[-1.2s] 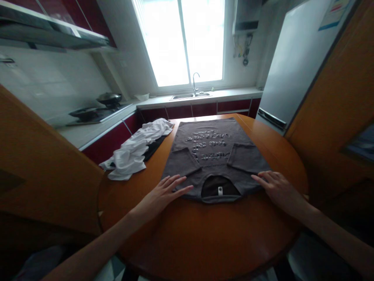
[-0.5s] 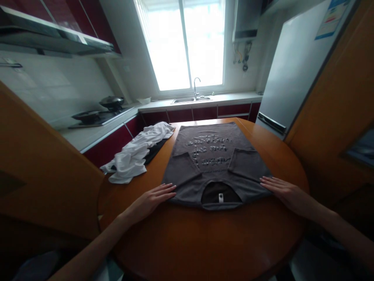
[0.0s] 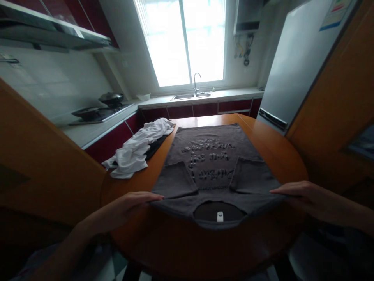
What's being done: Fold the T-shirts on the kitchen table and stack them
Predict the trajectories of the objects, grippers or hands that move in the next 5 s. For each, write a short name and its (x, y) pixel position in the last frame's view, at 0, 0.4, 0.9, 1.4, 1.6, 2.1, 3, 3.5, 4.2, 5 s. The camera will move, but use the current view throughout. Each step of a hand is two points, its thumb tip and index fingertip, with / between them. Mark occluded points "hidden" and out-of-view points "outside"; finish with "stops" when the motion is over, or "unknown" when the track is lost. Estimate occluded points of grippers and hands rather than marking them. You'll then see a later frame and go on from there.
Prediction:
dark grey T-shirt: (213, 168) (212, 154) (211, 150) stops
left hand: (147, 204)/(163, 199) (168, 158)/(169, 159) (171, 145)/(171, 147) (176, 147)/(175, 148) (176, 148)/(175, 149) (201, 151)/(202, 146) (204, 153)/(202, 147) (195, 151)/(192, 145) (210, 162)/(212, 154) (211, 163)/(212, 155)
right hand: (284, 199)/(270, 194) (256, 152)/(256, 153) (251, 140)/(251, 141) (244, 140)/(245, 142) (242, 142)/(244, 143) (227, 140)/(224, 139) (224, 147)/(229, 141) (234, 145)/(239, 140) (210, 163)/(212, 153) (234, 146)/(242, 142)

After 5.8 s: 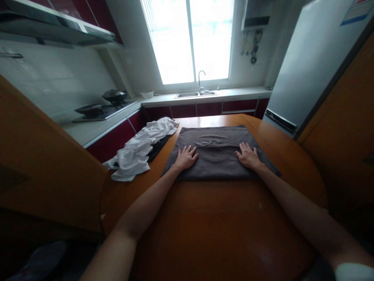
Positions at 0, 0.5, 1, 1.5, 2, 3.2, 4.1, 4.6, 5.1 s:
left hand: (198, 154)/(196, 148) (198, 154)/(196, 148) (195, 148)/(194, 145) (169, 168)/(162, 171) (166, 180)/(159, 176) (162, 178)/(164, 172) (178, 163)/(177, 155) (175, 158)/(174, 150) (183, 167)/(184, 159)
right hand: (236, 150)/(240, 144) (236, 152)/(240, 146) (236, 152)/(241, 146) (236, 152)/(240, 147) (236, 152)/(240, 147) (236, 152)/(240, 146) (242, 148)/(246, 143) (248, 147)/(256, 142) (242, 150)/(247, 145)

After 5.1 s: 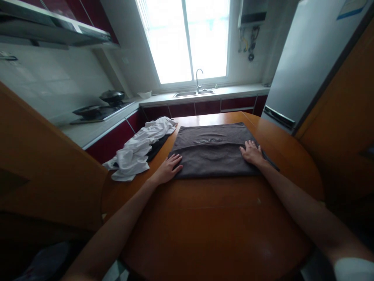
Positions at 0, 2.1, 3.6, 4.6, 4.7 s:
dark grey T-shirt: (214, 149) (216, 188) (211, 173) stops
right hand: (241, 147)/(246, 142) (326, 174)/(319, 171) (219, 157)/(222, 148) (215, 160)/(216, 150) (215, 159)/(215, 151)

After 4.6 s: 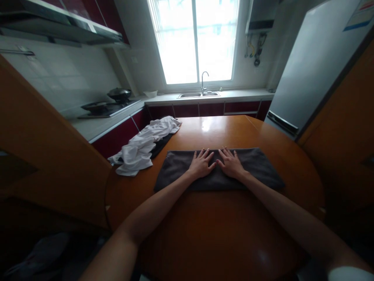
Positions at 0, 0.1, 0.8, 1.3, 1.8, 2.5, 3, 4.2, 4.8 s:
left hand: (216, 164)/(214, 153) (216, 164)/(214, 154) (182, 159)/(178, 151) (213, 178)/(212, 165) (210, 176)/(209, 164) (184, 159)/(179, 152) (176, 158)/(170, 152) (171, 157)/(169, 150) (169, 166)/(165, 167)
right hand: (217, 160)/(219, 151) (216, 160)/(217, 152) (241, 155)/(245, 148) (213, 174)/(212, 162) (227, 162)/(229, 154) (239, 155)/(244, 149) (239, 155)/(244, 149) unknown

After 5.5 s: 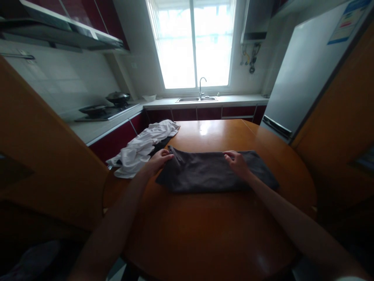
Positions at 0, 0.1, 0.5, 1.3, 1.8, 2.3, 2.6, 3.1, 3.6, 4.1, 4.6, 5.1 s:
dark grey T-shirt: (210, 172) (210, 172) (230, 165) (225, 168) (243, 166) (244, 166) (246, 167) (247, 166) (246, 166) (242, 168) stops
left hand: (176, 156)/(170, 154) (182, 155)/(176, 150) (206, 173)/(202, 153) (200, 167)/(202, 161) (210, 175)/(214, 172) (219, 187)/(226, 181) (220, 186)/(231, 179) (219, 189)/(232, 183) (226, 178)/(232, 176) (228, 163)/(228, 153) (224, 159)/(221, 148) (217, 186)/(233, 175)
right hand: (225, 155)/(222, 153) (216, 159)/(213, 158) (207, 163)/(204, 166) (225, 154)/(222, 152) (255, 153)/(255, 153) (258, 156)/(260, 156) (258, 157)/(260, 157) (256, 155)/(257, 156) (254, 150)/(256, 154) (242, 151)/(244, 145) (243, 151)/(248, 146) (243, 152)/(248, 146)

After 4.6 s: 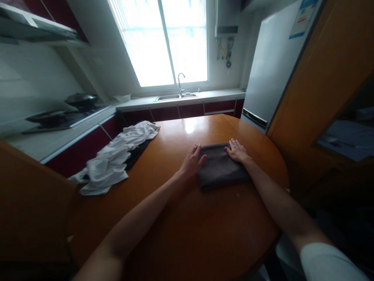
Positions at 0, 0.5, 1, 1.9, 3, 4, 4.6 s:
dark grey T-shirt: (221, 165) (221, 165) (221, 165) (221, 165) (223, 163) hidden (250, 136)
left hand: (206, 157)/(203, 147) (201, 186)/(215, 172) (212, 156)/(211, 147) (224, 164)/(224, 153) (201, 165)/(205, 163) stops
right hand: (225, 147)/(229, 140) (225, 147)/(229, 141) (225, 147)/(229, 141) (225, 147)/(228, 141) (235, 149)/(239, 151) unknown

